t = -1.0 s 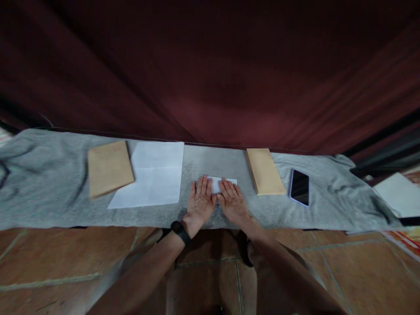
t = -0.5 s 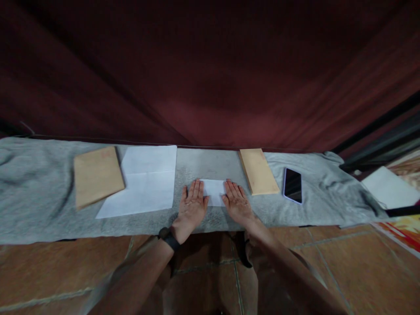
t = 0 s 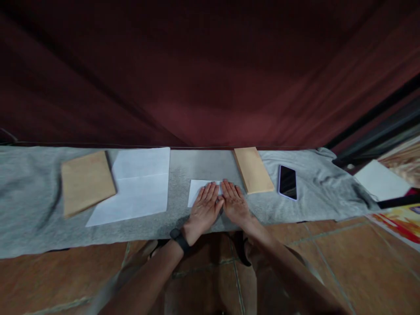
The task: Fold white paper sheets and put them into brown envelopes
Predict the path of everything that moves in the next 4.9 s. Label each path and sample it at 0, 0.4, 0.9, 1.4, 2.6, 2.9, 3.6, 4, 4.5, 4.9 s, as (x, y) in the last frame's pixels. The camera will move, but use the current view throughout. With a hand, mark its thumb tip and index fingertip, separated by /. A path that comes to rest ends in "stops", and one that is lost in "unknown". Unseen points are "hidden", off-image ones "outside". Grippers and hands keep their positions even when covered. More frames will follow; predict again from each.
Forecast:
folded white paper: (207, 192) (209, 193) (208, 192) (208, 193) (208, 194) (210, 184) (207, 197) stops
left hand: (221, 202)/(219, 187) (211, 196)/(208, 182) (204, 197)/(206, 184) (198, 197)/(195, 183) (193, 192)/(188, 178) (198, 183)/(196, 176) (196, 195)/(199, 187) (195, 188)/(198, 179) (214, 203)/(215, 188) (205, 203)/(207, 186)
right hand: (222, 198)/(221, 185) (224, 197)/(225, 184) (208, 202)/(207, 190) (216, 200)/(218, 185) (213, 205)/(216, 186) (213, 194)/(210, 183) (222, 188)/(222, 187) (223, 195)/(223, 199) (217, 193)/(214, 185) (207, 203)/(207, 188)

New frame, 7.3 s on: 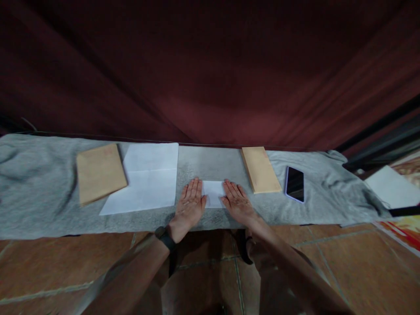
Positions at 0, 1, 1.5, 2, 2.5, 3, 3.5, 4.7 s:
folded white paper: (213, 194) (213, 193) (212, 192) (210, 192) (212, 193) (213, 194) (212, 194) (215, 203)
left hand: (204, 197)/(200, 183) (216, 204)/(220, 189) (217, 211)/(222, 197) (217, 224)/(223, 208) (221, 232)/(220, 213) (222, 233)/(220, 213) (209, 211)/(207, 196) (202, 199)/(199, 185)
right hand: (224, 199)/(224, 185) (231, 196)/(231, 183) (221, 203)/(217, 189) (221, 195)/(219, 182) (205, 201)/(197, 194) (200, 193)/(196, 183) (217, 185)/(212, 178) (220, 200)/(221, 196)

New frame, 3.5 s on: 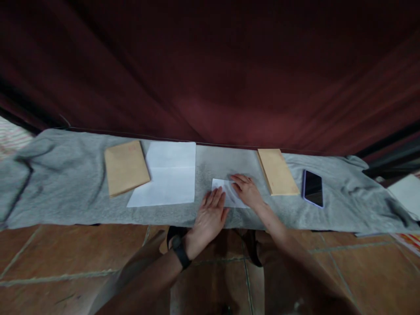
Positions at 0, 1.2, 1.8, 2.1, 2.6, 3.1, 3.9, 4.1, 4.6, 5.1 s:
folded white paper: (229, 193) (232, 202) (232, 181) (236, 188) (232, 183) (229, 188) stops
left hand: (227, 209)/(225, 195) (220, 197)/(216, 184) (222, 183)/(229, 188) (232, 193)/(232, 189) (215, 182)/(212, 170) (244, 199)/(240, 183) (239, 198)/(241, 183) (238, 198)/(242, 183) (225, 191)/(224, 177) (221, 190)/(216, 177)
right hand: (234, 184)/(229, 177) (236, 199)/(237, 195) (244, 179)/(240, 180) (243, 177)/(235, 179) (244, 176)/(240, 178) (244, 183)/(239, 182) (231, 186)/(226, 178) (231, 186)/(227, 177) (230, 190)/(228, 178) (237, 189)/(239, 176)

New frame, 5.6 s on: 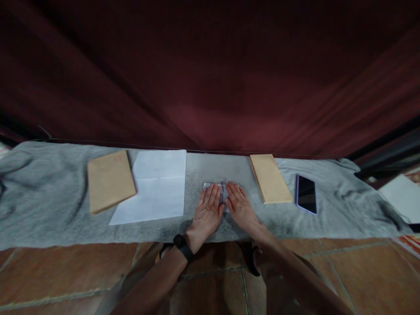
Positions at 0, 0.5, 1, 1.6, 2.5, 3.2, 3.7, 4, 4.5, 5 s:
left hand: (221, 205)/(220, 190) (218, 206)/(216, 190) (216, 204)/(212, 189) (216, 204)/(212, 188) (220, 205)/(219, 192) (220, 213)/(222, 201) (220, 217)/(223, 202) (221, 217)/(224, 204) (222, 215)/(221, 202) (214, 208)/(210, 195)
right hand: (227, 200)/(225, 187) (226, 202)/(227, 188) (230, 199)/(231, 186) (224, 204)/(223, 189) (224, 203)/(221, 191) (228, 202)/(228, 189) (232, 201)/(235, 189) (235, 199)/(239, 187) (226, 203)/(225, 191) (234, 197)/(234, 185)

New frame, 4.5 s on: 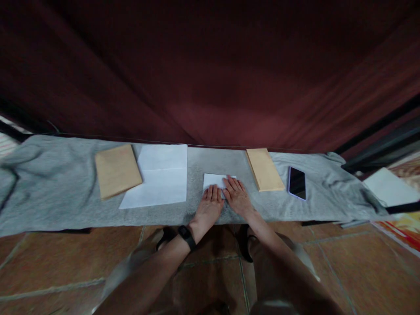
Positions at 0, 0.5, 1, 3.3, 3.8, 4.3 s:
folded white paper: (220, 186) (220, 186) (219, 185) (218, 187) (218, 187) (219, 175)
brown envelope: (118, 171) (118, 171) (118, 171) (147, 169) (129, 156) (203, 169)
left hand: (221, 201)/(220, 191) (214, 195)/(210, 184) (212, 192)/(209, 183) (137, 183)/(130, 186) (148, 171)/(137, 179) (214, 189)/(210, 184)
right hand: (224, 191)/(224, 181) (232, 186)/(232, 176) (231, 184)/(231, 173) (228, 188)/(227, 178) (228, 187)/(226, 177) (225, 182)/(223, 180)

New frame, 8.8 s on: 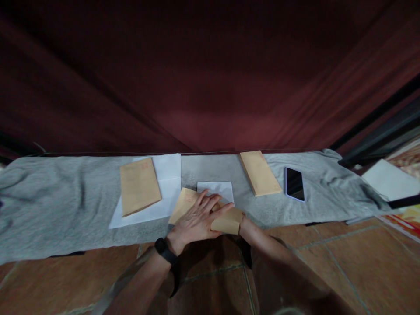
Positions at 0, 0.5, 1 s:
left hand: (221, 233)/(232, 206) (205, 224)/(214, 196) (211, 226)/(218, 195)

